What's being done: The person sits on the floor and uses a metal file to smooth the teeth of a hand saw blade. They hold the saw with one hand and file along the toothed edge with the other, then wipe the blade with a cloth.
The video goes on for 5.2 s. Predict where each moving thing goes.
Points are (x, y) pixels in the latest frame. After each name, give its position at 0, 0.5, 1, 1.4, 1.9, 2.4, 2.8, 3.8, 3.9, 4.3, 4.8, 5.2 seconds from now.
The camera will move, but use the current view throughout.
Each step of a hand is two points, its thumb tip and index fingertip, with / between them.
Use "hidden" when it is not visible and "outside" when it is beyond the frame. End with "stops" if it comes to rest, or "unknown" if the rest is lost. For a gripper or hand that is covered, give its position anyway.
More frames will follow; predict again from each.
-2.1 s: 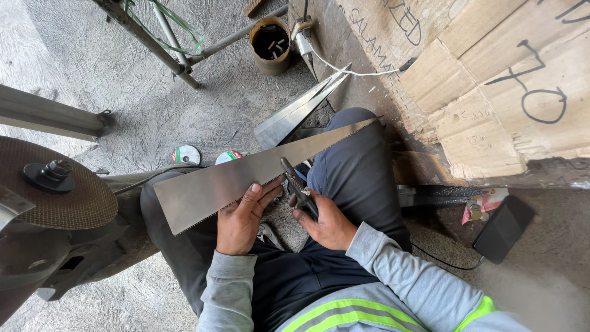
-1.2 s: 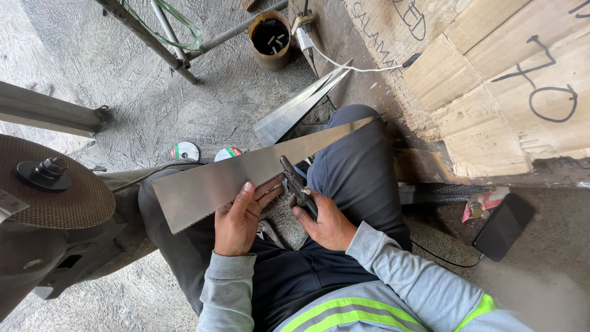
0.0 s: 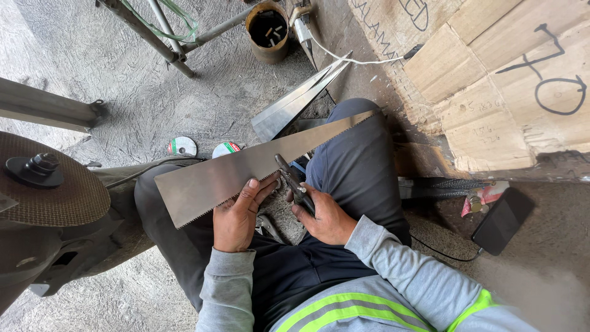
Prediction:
tapered steel saw blade: (245, 169) (249, 166) (248, 166) (250, 164) (250, 166) (251, 165) (252, 163) (257, 158) (254, 162) (254, 159) (255, 161) (259, 160)

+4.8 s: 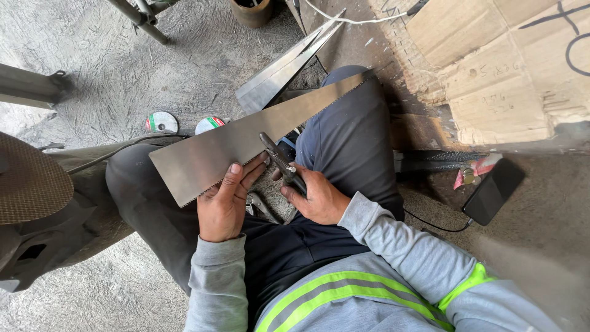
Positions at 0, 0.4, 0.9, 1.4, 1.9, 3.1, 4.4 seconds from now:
tapered steel saw blade: (240, 139) (244, 138) (246, 139) (247, 138) (247, 141) (250, 144) (252, 141)
dark plier-like saw tooth tool: (283, 166) (281, 168) (282, 169) (279, 172) (277, 174) (275, 179) (275, 181)
left hand: (234, 166)/(238, 148) (235, 167)/(236, 150) (232, 170)/(233, 151) (232, 171)/(232, 154) (228, 173)/(227, 155) (227, 186)/(222, 163) (226, 188)/(225, 168)
right hand: (283, 189)/(281, 180) (282, 190)/(279, 180) (283, 191)/(280, 182) (280, 193)/(277, 183) (277, 193)/(274, 183) (277, 200)/(270, 189) (277, 201)/(273, 190)

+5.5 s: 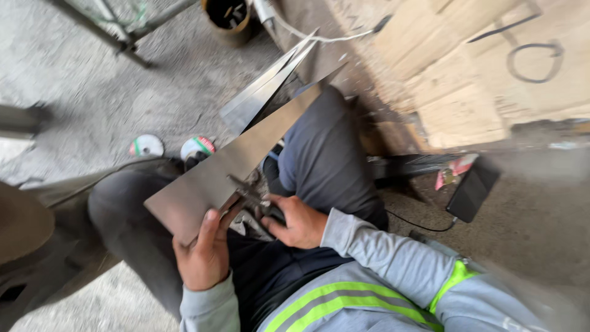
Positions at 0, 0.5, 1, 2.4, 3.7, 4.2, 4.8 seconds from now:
tapered steel saw blade: (230, 164) (232, 161) (236, 156) (217, 163) (221, 158) (219, 158) (219, 151)
left hand: (210, 212)/(203, 189) (203, 212)/(204, 191) (211, 209)/(213, 190) (194, 226)/(190, 206) (192, 217)/(198, 217) (193, 215)/(197, 207) (195, 211)/(195, 199)
right hand: (264, 219)/(259, 211) (265, 219)/(259, 211) (265, 218)/(257, 211) (268, 226)/(259, 213) (259, 229)/(253, 220) stops

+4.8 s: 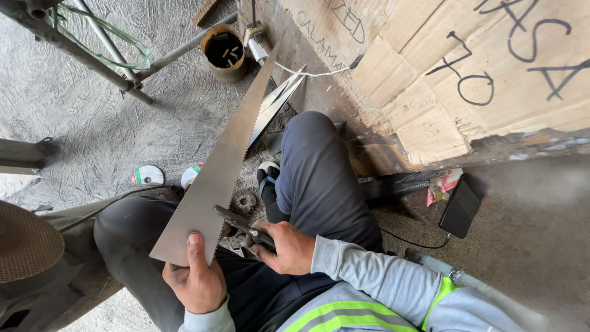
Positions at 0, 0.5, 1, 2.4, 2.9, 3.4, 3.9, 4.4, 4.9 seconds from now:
tapered steel saw blade: (216, 180) (209, 179) (213, 177) (215, 167) (212, 169) (216, 168) (222, 170) (215, 181) (217, 184)
left hand: (193, 237)/(193, 226) (183, 246)/(182, 230) (186, 237)/(187, 227) (182, 252)/(185, 228) (181, 254)/(182, 227) (178, 250)/(183, 224) (182, 251)/(185, 227) (172, 254)/(178, 230) (177, 257)/(183, 234)
right hand: (252, 250)/(247, 241) (254, 248)/(249, 239) (253, 247)/(247, 236) (253, 246)/(249, 240) (250, 246)/(244, 239) (249, 249)/(240, 236) (248, 249)/(243, 242) (242, 261)/(238, 253) (246, 266)/(240, 254)

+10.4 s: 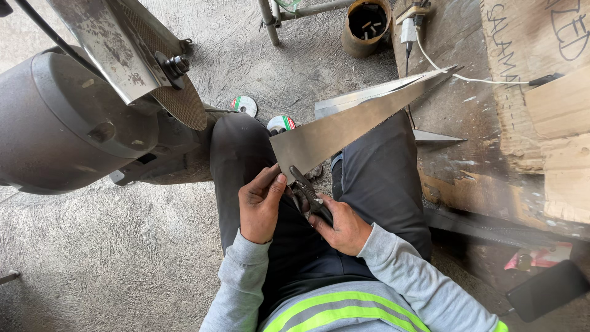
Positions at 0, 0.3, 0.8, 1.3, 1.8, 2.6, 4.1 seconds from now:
tapered steel saw blade: (338, 130) (338, 131) (337, 130) (340, 128) (313, 141) (345, 160) (474, 23)
dark plier-like saw tooth tool: (310, 196) (310, 196) (309, 197) (307, 198) (301, 235) (275, 289) (286, 270)
left hand: (285, 177)/(286, 160) (284, 177)/(286, 159) (285, 177)/(288, 159) (287, 177)/(288, 159) (245, 168)/(283, 168) (303, 254)/(296, 195) (278, 183)/(278, 187)
right hand: (310, 219)/(306, 207) (309, 218)/(306, 208) (309, 218)/(306, 209) (303, 221)/(300, 207) (310, 246)/(305, 230) (302, 288)/(290, 258) (448, 32)/(440, 55)

